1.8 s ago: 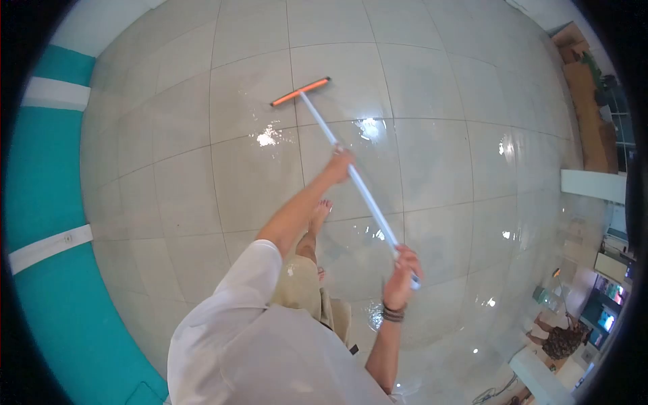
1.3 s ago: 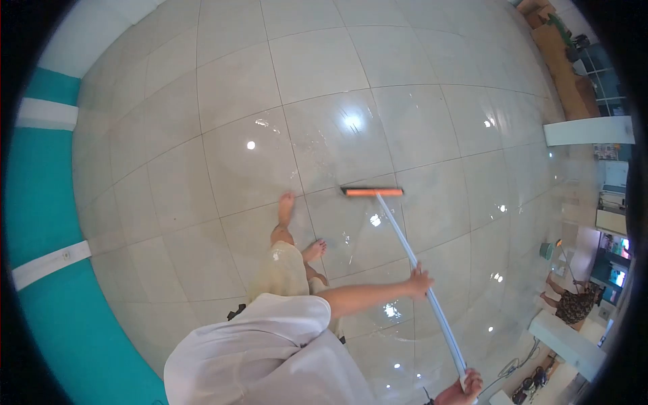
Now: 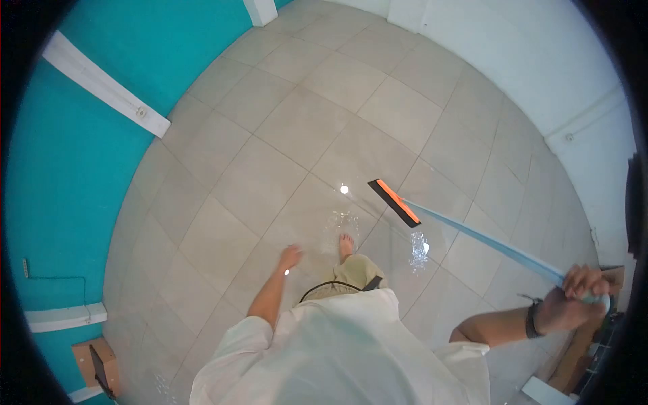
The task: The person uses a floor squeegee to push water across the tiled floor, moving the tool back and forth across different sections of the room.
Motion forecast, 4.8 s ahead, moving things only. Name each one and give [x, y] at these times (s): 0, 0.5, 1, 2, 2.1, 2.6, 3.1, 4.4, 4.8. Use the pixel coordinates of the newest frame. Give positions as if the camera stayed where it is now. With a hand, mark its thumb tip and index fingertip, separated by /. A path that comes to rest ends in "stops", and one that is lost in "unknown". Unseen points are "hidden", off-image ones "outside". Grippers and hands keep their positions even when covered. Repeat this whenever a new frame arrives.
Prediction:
orange floor squeegee with light blue handle: [470, 233] [389, 55] outside outside outside outside outside outside outside
left hand: [301, 254]/[301, 250] [268, 278]/[270, 281] [242, 113]/[245, 115] [236, 26]/[238, 28] [243, 21]/[245, 22] [253, 29]/[253, 31] outside outside outside
right hand: [602, 305]/[592, 286] [465, 5]/[460, 14] outside outside outside outside outside outside outside

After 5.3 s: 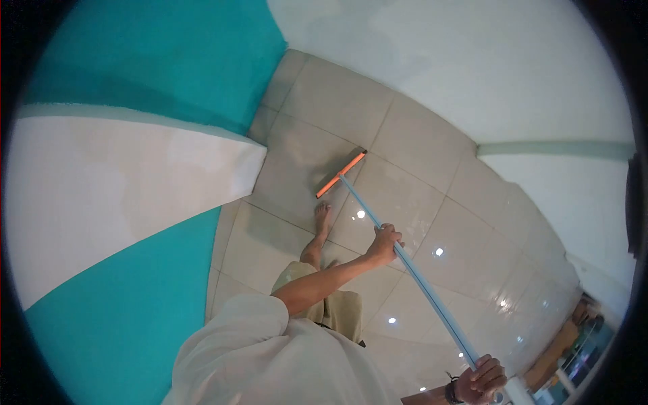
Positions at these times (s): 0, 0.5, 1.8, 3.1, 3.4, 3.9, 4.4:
orange floor squeegee with light blue handle: [398, 249] [382, 244] [279, 343] [218, 348] [205, 332] [206, 354] [211, 352]
left hand: [403, 244]/[398, 241] [365, 284]/[377, 281] outside [219, 399]/[224, 401] [199, 380]/[204, 383] [204, 401]/[208, 404] [214, 395]/[218, 398]
right hand: [489, 400]/[488, 385] [349, 334]/[359, 319] [272, 350]/[279, 347] [219, 341]/[226, 340] [208, 318]/[214, 318] [209, 347]/[214, 347] [218, 340]/[222, 341]

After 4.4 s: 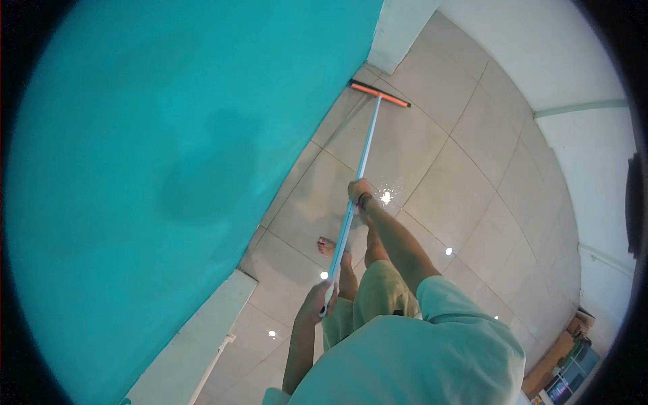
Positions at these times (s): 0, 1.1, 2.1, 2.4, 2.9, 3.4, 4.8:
orange floor squeegee with light blue handle: [360, 175] [445, 258] [301, 281] [307, 269] [325, 250] [299, 339] [312, 345]
left hand: [330, 276]/[336, 285] [380, 316]/[374, 312] [219, 353]/[211, 345] [247, 361]/[240, 355] [296, 339]/[303, 329] outside/[297, 400] outside/[362, 398]
right hand: [352, 179]/[354, 185] [436, 244]/[433, 249] [293, 260]/[293, 262] [299, 252]/[300, 260] [320, 234]/[322, 239] [296, 325]/[302, 323] [320, 340]/[325, 334]

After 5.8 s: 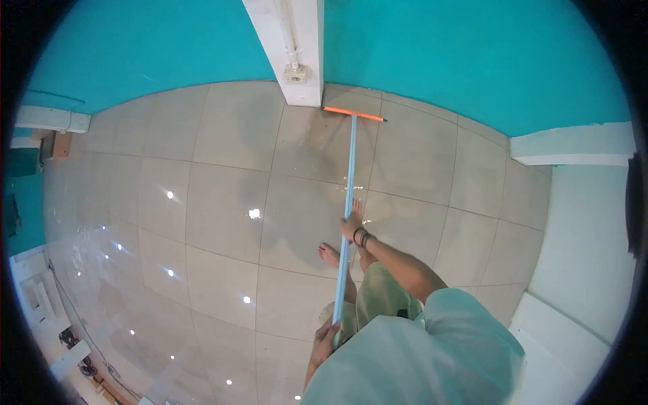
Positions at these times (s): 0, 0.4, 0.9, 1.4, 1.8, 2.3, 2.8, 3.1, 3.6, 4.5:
orange floor squeegee with light blue handle: [349, 202] [357, 166] [353, 203] [319, 222] [295, 227] [286, 237] [262, 287] [358, 196] [306, 248] [405, 216]
left hand: [338, 320]/[339, 310] [355, 272]/[358, 262] [335, 327]/[335, 314] [290, 328]/[294, 319] [273, 341]/[276, 330] [268, 347]/[272, 339] [215, 391]/[219, 386] [304, 300]/[307, 291] [256, 339]/[263, 333] [359, 298]/[362, 300]
right hand: [344, 215]/[353, 201] [352, 168]/[360, 172] [345, 216]/[354, 210] [310, 231]/[315, 227] [289, 231]/[300, 229] [280, 249]/[289, 246] [245, 308]/[256, 309] [346, 202]/[348, 206] [296, 249]/[304, 251] [395, 210]/[397, 214]

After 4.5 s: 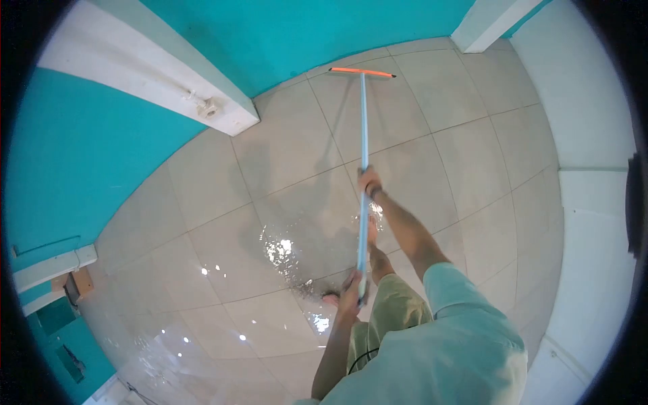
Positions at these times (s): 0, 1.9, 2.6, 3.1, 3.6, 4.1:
orange floor squeegee with light blue handle: [366, 164] [409, 209] [409, 210] [492, 98] [423, 267] [435, 251]
left hand: [359, 272]/[366, 272] [402, 323]/[403, 321] [393, 350]/[394, 352] [506, 147]/[507, 155] [411, 380]/[413, 380] [410, 381]/[415, 382]
right hand: [359, 165]/[366, 168] [398, 219]/[398, 228] [408, 239]/[410, 243] [478, 102]/[479, 109] [404, 299]/[403, 303] [419, 296]/[418, 301]

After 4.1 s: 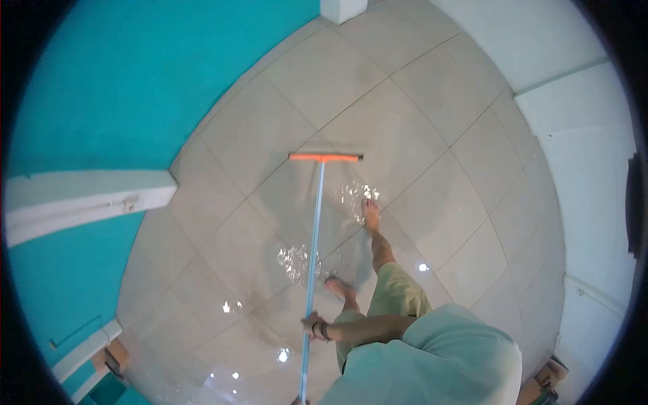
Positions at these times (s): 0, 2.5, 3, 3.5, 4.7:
orange floor squeegee with light blue handle: [313, 268] [418, 236] [441, 194] [459, 154] [420, 321]
left hand: [300, 395]/[308, 396] [410, 332]/[413, 332] unknown
right hand: [302, 316]/[309, 319] [401, 247]/[400, 254] unknown

